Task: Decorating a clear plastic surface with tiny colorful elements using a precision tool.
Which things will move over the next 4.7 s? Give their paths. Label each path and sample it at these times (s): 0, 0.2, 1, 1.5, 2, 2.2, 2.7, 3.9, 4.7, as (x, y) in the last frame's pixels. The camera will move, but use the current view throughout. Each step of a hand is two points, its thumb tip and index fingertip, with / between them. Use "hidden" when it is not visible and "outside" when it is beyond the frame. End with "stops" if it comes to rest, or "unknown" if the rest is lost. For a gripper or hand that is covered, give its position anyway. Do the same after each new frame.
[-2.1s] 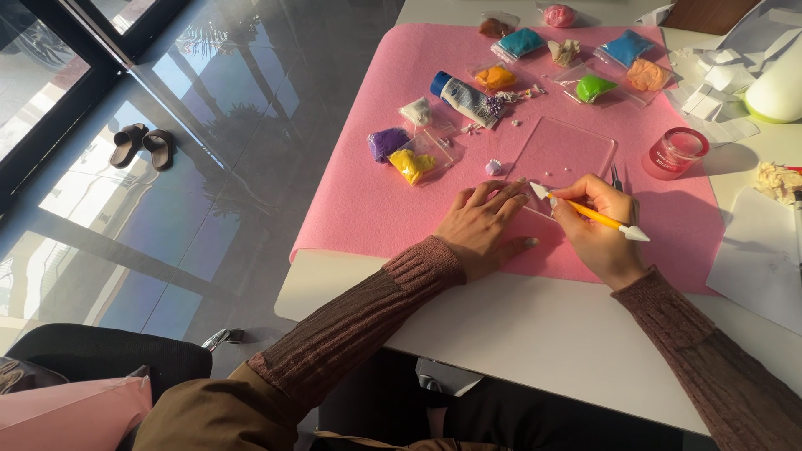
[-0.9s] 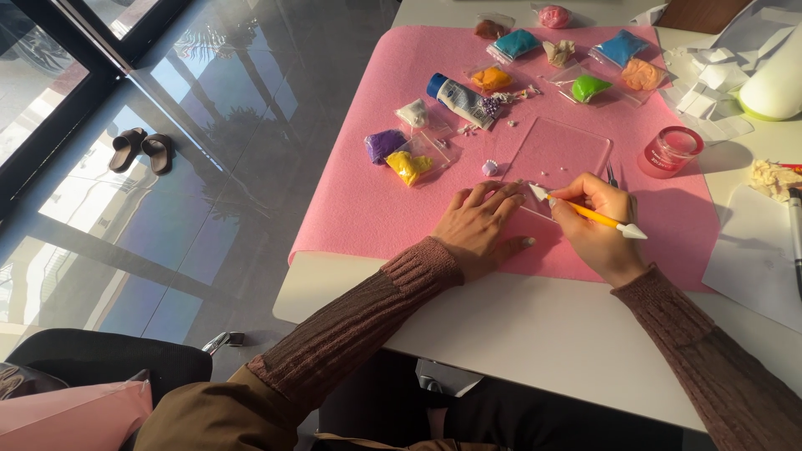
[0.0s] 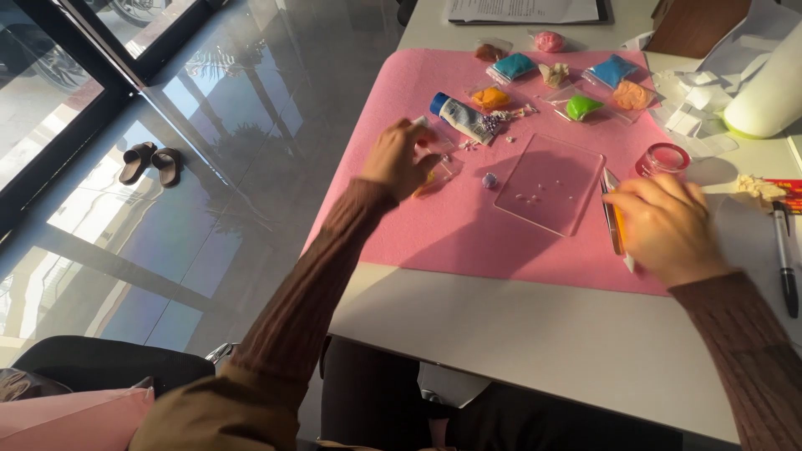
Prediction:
left hand: (432, 156)/(434, 146) (460, 138)/(461, 124) (462, 161)/(466, 155) (463, 162)/(465, 155) (459, 160)/(463, 155) (456, 157)/(459, 152) (455, 159)/(456, 153) stops
right hand: (635, 222)/(610, 200) (546, 203)/(542, 192) (500, 234)/(494, 239) (501, 248)/(494, 233) (504, 251)/(495, 238) (519, 242)/(503, 221) (505, 251)/(494, 234) (503, 253)/(488, 229) (543, 191)/(545, 188)

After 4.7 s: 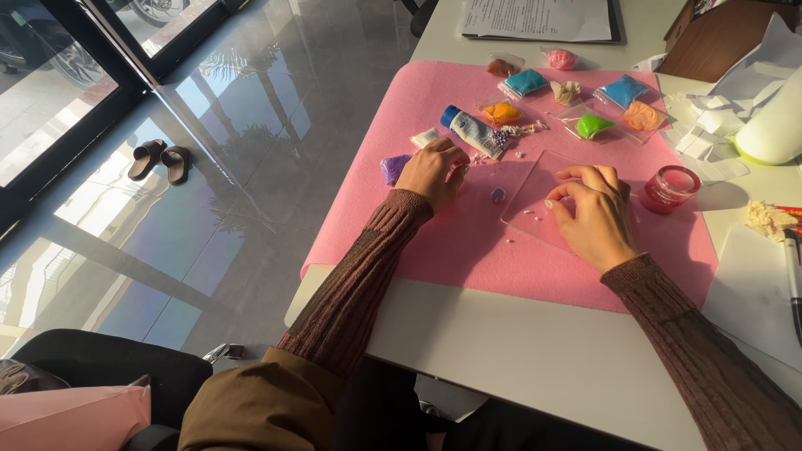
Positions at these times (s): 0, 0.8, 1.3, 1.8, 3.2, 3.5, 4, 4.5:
right hand: (554, 207)/(556, 204) (556, 209)/(558, 204) (530, 253)/(525, 251) (526, 244)/(523, 242) (543, 264)/(532, 247) (531, 272)/(522, 251) (551, 261)/(536, 236) (549, 242)/(532, 225)

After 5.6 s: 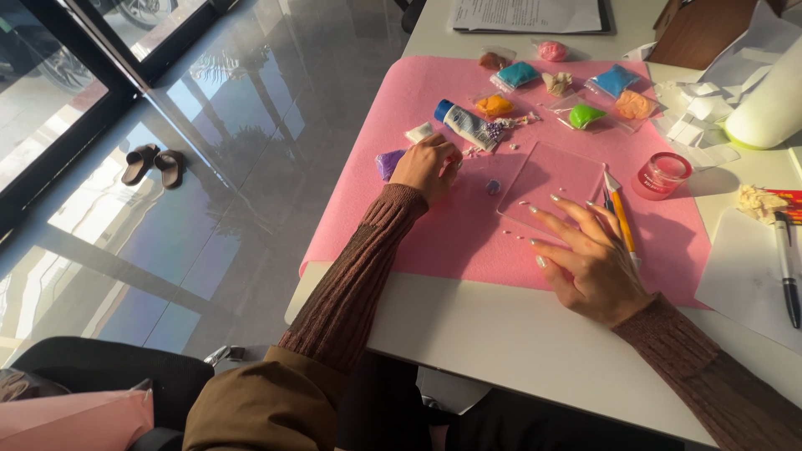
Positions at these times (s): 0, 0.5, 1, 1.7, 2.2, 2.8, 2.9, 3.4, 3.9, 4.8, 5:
right hand: (538, 256)/(532, 249) (545, 261)/(544, 255) (553, 264)/(540, 245) (551, 263)/(545, 242) (552, 257)/(547, 245) (544, 267)/(528, 237) (540, 264)/(523, 238) (538, 271)/(525, 252) (553, 257)/(540, 232) (546, 261)/(534, 239) (538, 266)/(527, 246)

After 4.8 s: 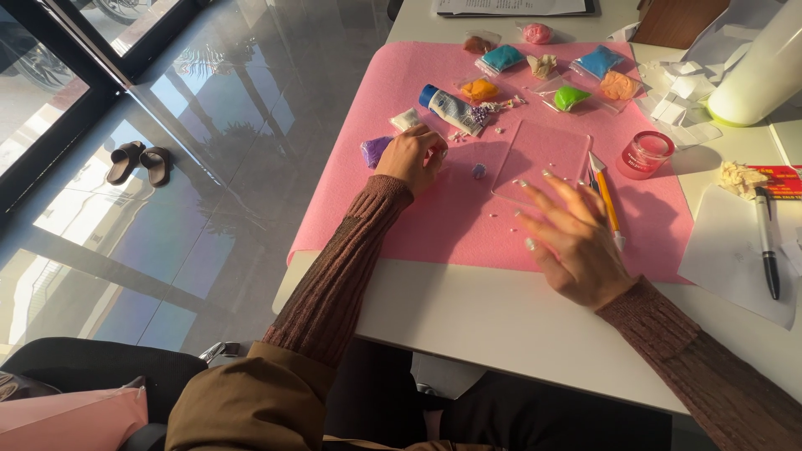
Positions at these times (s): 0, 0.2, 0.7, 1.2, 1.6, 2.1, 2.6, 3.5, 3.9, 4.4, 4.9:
metal tweezers: (594, 187) (594, 187) (594, 187) (595, 180) (609, 186) (603, 156) (607, 139) (562, 174) (606, 118) (600, 121) (598, 124)
small lavender clay cake: (480, 172) (480, 172) (480, 172) (480, 170) (486, 156) (495, 150) (476, 138) (466, 141) (522, 174) stops
left hand: (442, 155)/(442, 154) (443, 154)/(442, 154) (467, 168)/(468, 146) (480, 176)/(474, 164) (491, 165)/(485, 154) (493, 165)/(498, 138) (478, 150)/(481, 131) (478, 151)/(473, 130) (534, 187)/(533, 160) (537, 189)/(537, 162) (538, 192)/(539, 163)
right hand: (528, 241)/(517, 220) (520, 247)/(510, 227) (604, 191)/(605, 181) (601, 205)/(599, 177) (614, 200)/(586, 145) (617, 166)/(613, 193) (588, 157)/(561, 161) (545, 197)/(540, 211) (578, 148)/(579, 167) (572, 153)/(578, 168) (568, 155)/(574, 168)

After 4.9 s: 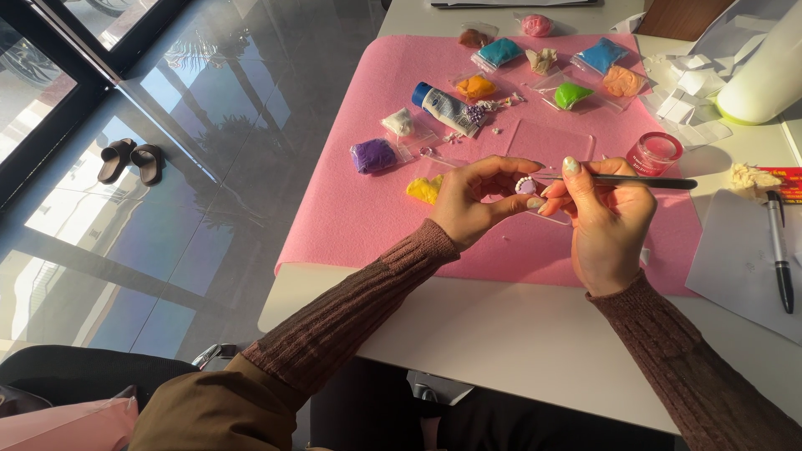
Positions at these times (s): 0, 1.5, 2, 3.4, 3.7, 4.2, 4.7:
metal tweezers: (617, 180) (595, 186) (545, 210) (613, 184) (615, 185) (625, 188) (591, 179)
small lavender clay cake: (525, 185) (488, 155) (445, 129) (519, 182) (517, 182) (511, 172) (475, 150)
left hand: (538, 203)/(539, 171) (510, 170)/(499, 142) (460, 136)/(446, 114) (536, 197)/(537, 171) (535, 196)/(533, 175) (526, 187)/(518, 153) (485, 159)/(480, 143)
right hand: (570, 164)/(577, 178) (566, 175)/(539, 188) (523, 206)/(527, 229) (582, 167)/(574, 179) (589, 164)/(574, 179) (611, 171)/(584, 160) (572, 175)/(558, 183)

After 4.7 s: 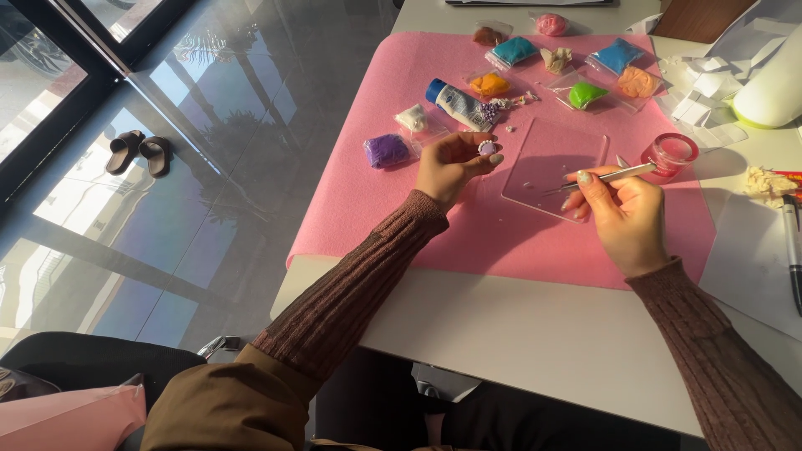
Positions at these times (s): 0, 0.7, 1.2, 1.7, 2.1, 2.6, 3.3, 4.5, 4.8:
metal tweezers: (604, 178) (616, 171) (615, 176) (634, 177) (586, 185) (587, 189) (604, 184) (565, 201) (552, 210)
small lavender clay cake: (487, 148) (512, 169) (530, 175) (527, 175) (528, 175) (530, 178) (539, 188) (437, 123) (443, 125)
left hand: (498, 157)/(492, 140) (525, 183)/(522, 152) (543, 192)/(543, 166) (542, 189)/(537, 169) (549, 192)/(535, 148) (546, 196)/(535, 146) (551, 204)/(550, 148) (444, 128)/(440, 109) (452, 131)/(447, 111)
right hand: (585, 174)/(570, 182) (605, 161)/(591, 170) (603, 164)/(599, 184) (624, 160)/(606, 162) (574, 184)/(551, 174) (570, 187)/(553, 174) (580, 183)/(572, 166) (542, 198)/(539, 199) (533, 206)/(531, 212)

